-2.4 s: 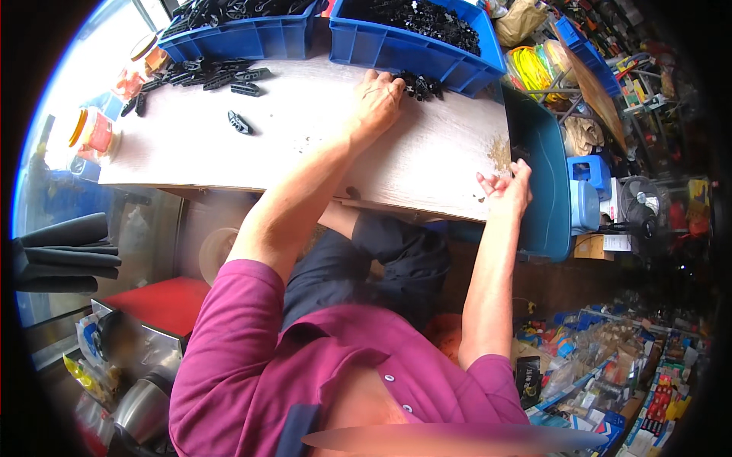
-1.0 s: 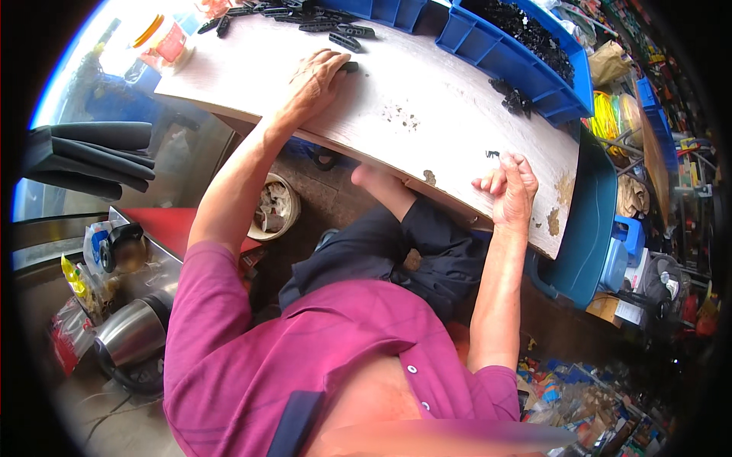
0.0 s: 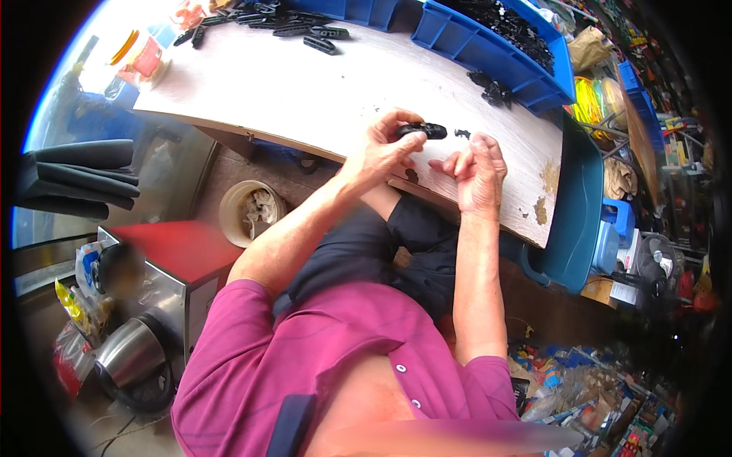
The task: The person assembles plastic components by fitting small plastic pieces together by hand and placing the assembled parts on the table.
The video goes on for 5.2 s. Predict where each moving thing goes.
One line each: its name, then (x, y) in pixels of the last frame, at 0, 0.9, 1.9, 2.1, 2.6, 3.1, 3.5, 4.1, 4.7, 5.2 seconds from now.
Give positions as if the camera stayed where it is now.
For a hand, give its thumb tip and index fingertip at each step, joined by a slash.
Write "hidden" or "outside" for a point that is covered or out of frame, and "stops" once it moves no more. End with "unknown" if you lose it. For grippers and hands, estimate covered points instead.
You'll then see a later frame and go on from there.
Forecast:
black oblong plastic housing: (422, 131) (443, 145) (438, 142) (445, 148) (440, 148) (553, 153) hidden hidden hidden hidden
small black plastic clip: hidden hidden hidden hidden hidden hidden hidden (493, 105) (448, 121) (450, 127)
left hand: (422, 138)/(422, 125) (444, 133)/(441, 135) (445, 151)/(448, 139) (445, 139)/(445, 137) (437, 136)/(436, 137) (445, 141)/(444, 138) (454, 159)/(451, 150) (460, 150)/(453, 139) (441, 118)/(439, 122) (383, 75)/(379, 66)
right hand: (476, 138)/(473, 138) (457, 140)/(457, 141) (459, 142)/(460, 139) (458, 141)/(458, 140) (450, 141)/(445, 151) (556, 167)/(540, 169) (502, 104)/(501, 117) (494, 101)/(496, 110) (448, 131)/(452, 127) (459, 135)/(460, 133)

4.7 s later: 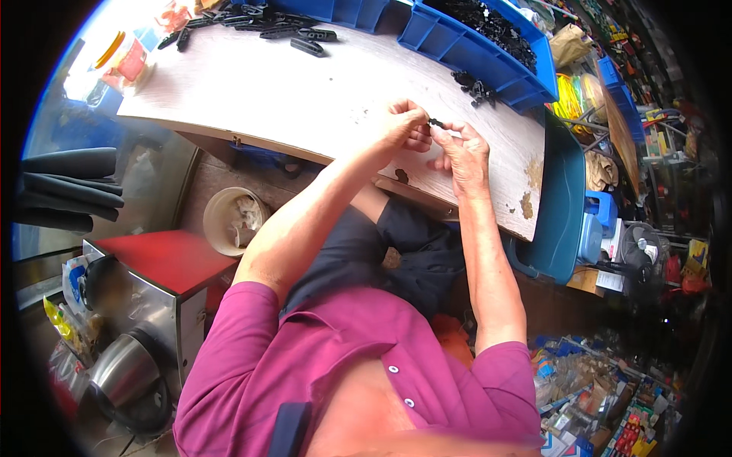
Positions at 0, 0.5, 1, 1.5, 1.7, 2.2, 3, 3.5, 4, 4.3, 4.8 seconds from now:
black oblong plastic housing: (308, 47) (308, 47) (326, 52) (348, 77) (349, 72) (431, 133) (439, 136) (434, 136) (540, 163) hidden hidden
left hand: (429, 119)/(427, 123) (371, 78)/(367, 69) (320, 58)/(313, 56) (336, 78)/(340, 64) (346, 84)/(343, 68) (431, 141)/(434, 127) (440, 126)/(438, 128) (430, 125)/(430, 128) (477, 107)/(473, 93) (471, 113)/(478, 106) (457, 138)/(456, 139)
right hand: (435, 131)/(439, 128) (447, 135)/(447, 133) (448, 133)/(447, 133) (447, 131)/(446, 129) (451, 131)/(449, 131) (459, 133)/(456, 130) (449, 133)/(449, 133) (444, 130)/(435, 142) (550, 172)/(530, 173) (541, 175)/(529, 179) (472, 146)/(469, 143)

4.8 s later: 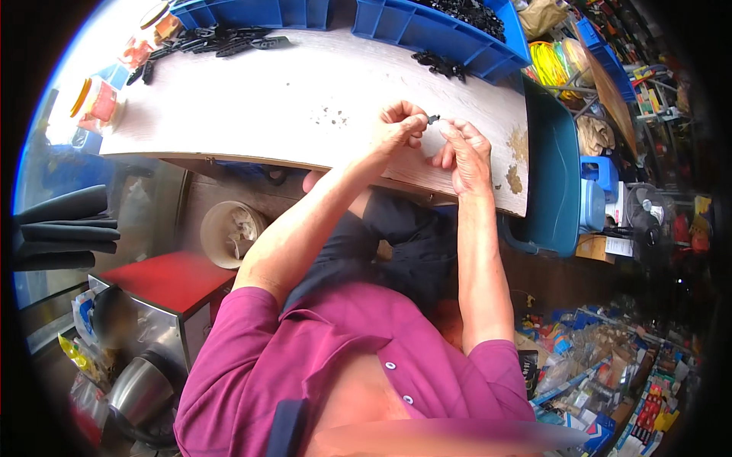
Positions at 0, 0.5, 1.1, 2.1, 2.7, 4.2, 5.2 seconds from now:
black oblong plastic housing: (271, 42) (271, 42) (291, 55) (394, 124) (403, 121) hidden hidden
small black plastic clip: (432, 119) (437, 134) (436, 128) (411, 118) hidden hidden hidden
left hand: (425, 120)/(425, 121) (375, 105)/(370, 88) (289, 61)/(289, 47) (410, 132)/(407, 120) (397, 116)/(400, 118) (408, 91)/(408, 89) (421, 91)/(424, 101)
right hand: (443, 126)/(441, 123) (449, 131)/(449, 133) (449, 126)/(447, 128) (420, 118)/(419, 118) (412, 118)/(409, 129) (438, 105)/(438, 109) (436, 105)/(437, 100)

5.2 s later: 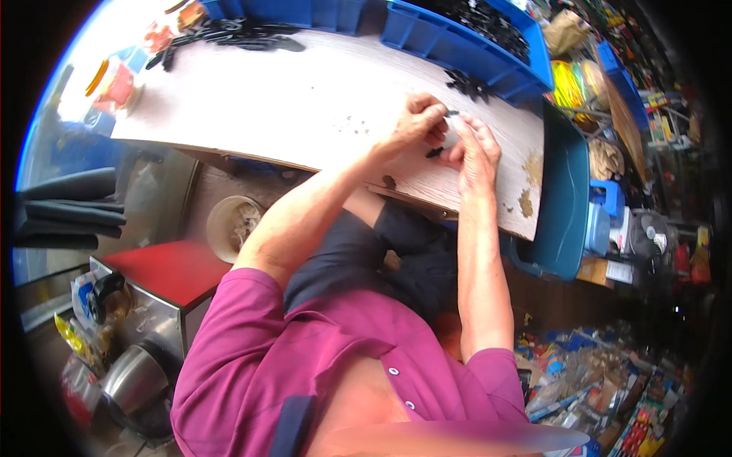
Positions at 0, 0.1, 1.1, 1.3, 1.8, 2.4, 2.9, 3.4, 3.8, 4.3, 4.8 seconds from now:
black oblong plastic housing: (287, 45) (287, 45) (325, 60) (320, 65) (428, 131) (436, 141) (438, 143) hidden hidden hidden hidden
small black plastic clip: (435, 152) (435, 152) (435, 152) (435, 152) hidden hidden hidden (437, 130) (439, 133) (440, 138) (439, 149)
left hand: (445, 107)/(447, 117) (444, 107)/(446, 117) (324, 65)/(323, 53) (318, 70)/(311, 59) (437, 138)/(434, 125) (437, 130)/(439, 131) (433, 133)/(434, 134) (430, 137)/(432, 130) (445, 138)/(444, 144) (431, 134)/(433, 141) (382, 125)/(381, 108)
right hand: (458, 123)/(460, 117) (457, 122)/(459, 116) (466, 128)/(464, 131) (468, 129)/(466, 131) (462, 129)/(460, 128) (450, 132)/(448, 134) (449, 135)/(444, 147) (535, 164)/(526, 167) (449, 147)/(448, 144) (445, 146)/(446, 139) (451, 152)/(451, 148)

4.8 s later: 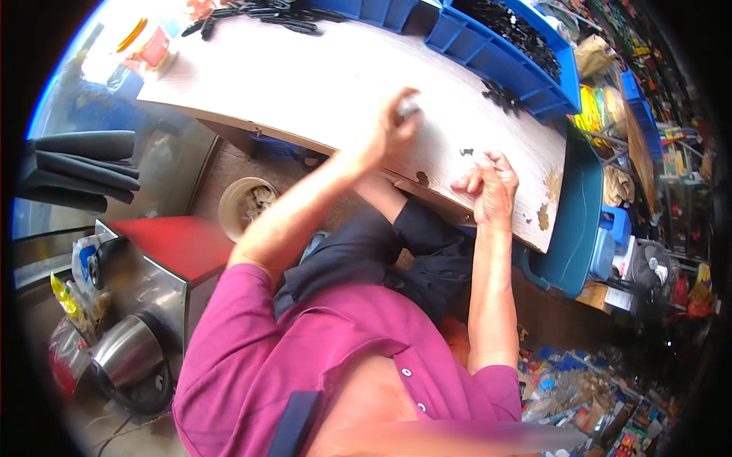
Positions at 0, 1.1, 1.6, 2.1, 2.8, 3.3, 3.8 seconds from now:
small black plastic clip: (467, 152) (467, 149) (470, 147) (470, 147) (477, 141) (462, 146) hidden
black oblong plastic housing: (300, 27) (334, 36) (339, 53) (370, 79) (418, 126) (452, 151) (459, 148)
left hand: (414, 122)/(415, 105) (332, 45)/(333, 28) (345, 60)/(341, 50) (378, 94)/(377, 88) (418, 134)/(417, 119) (460, 157)/(461, 145) (454, 137)/(452, 141)
right hand: (480, 156)/(479, 152) (479, 153)/(480, 151) (482, 152)/(482, 147) (483, 151)/(481, 148) (488, 148)/(486, 145) (471, 151)/(473, 148) (471, 142)/(466, 150)

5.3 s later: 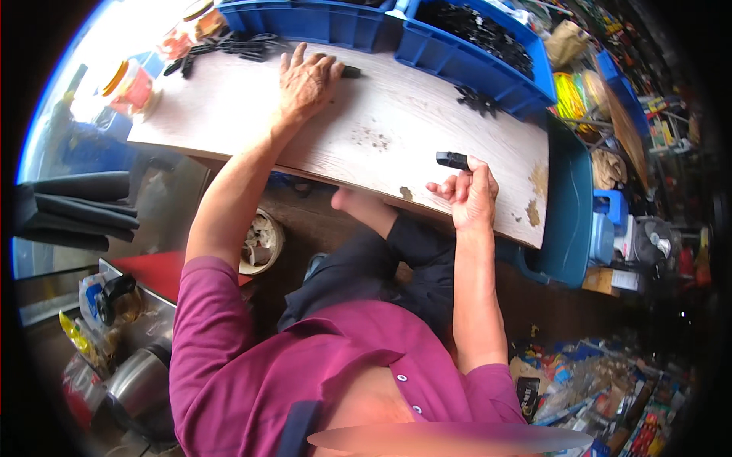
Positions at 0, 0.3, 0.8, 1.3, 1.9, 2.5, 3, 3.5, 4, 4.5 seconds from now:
black oblong plastic housing: (453, 160) (534, 168) hidden hidden hidden hidden hidden hidden hidden hidden
black oblong plastic housing: (347, 71) (353, 78) (383, 104) (386, 109) (378, 108) (378, 108) (385, 118) (431, 152) (430, 154) (436, 158)
left hand: (340, 68)/(332, 56) (344, 82)/(346, 75) (369, 111)/(375, 106) (374, 109)/(380, 97) (439, 141)/(436, 137) (422, 127)/(411, 118) (378, 126)/(376, 112) (438, 162)/(436, 150) (440, 162)/(443, 151) (427, 148)/(428, 149)
right hand: (473, 159)/(469, 175) (544, 177)/(533, 185) (499, 132)/(496, 134) (479, 114)/(486, 117) (445, 151)/(443, 155) (451, 152)/(451, 154) (460, 152)/(458, 151) (457, 153)/(456, 151) (450, 156)/(451, 155) (446, 150)/(437, 162)

